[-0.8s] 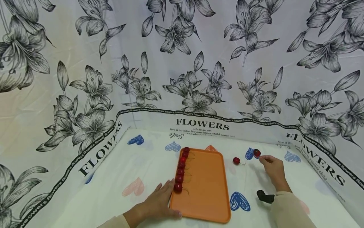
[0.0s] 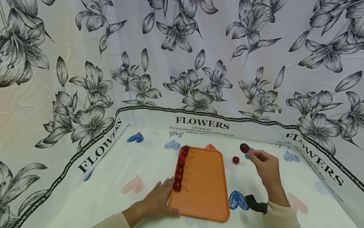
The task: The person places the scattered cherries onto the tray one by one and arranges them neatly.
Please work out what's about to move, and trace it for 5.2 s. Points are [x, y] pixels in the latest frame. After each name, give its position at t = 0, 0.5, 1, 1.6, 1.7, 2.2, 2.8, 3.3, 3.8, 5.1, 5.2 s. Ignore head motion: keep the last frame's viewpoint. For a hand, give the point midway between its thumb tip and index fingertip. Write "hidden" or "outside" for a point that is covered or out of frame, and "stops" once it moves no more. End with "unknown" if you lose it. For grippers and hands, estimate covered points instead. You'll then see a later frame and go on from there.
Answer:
dark red cherry: [245, 148] [222, 152] [198, 166] [180, 183] [178, 186] [177, 191] [176, 195] stops
right hand: [247, 154] [224, 159] [200, 171] [182, 187] [180, 190] [178, 194] [177, 196] [192, 172] [218, 144] [238, 163] [238, 164]

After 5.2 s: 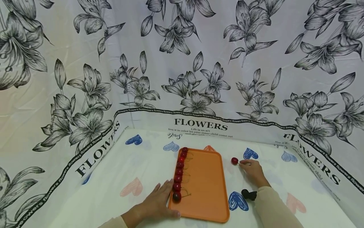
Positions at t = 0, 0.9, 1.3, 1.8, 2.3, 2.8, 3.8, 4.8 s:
red cherry: [234, 161] [241, 156] [242, 150] [230, 158] [213, 166] [194, 178] [177, 205] [175, 208]
right hand: [237, 165] [242, 162] [242, 157] [231, 164] [215, 171] [197, 185] [179, 210] [176, 211]

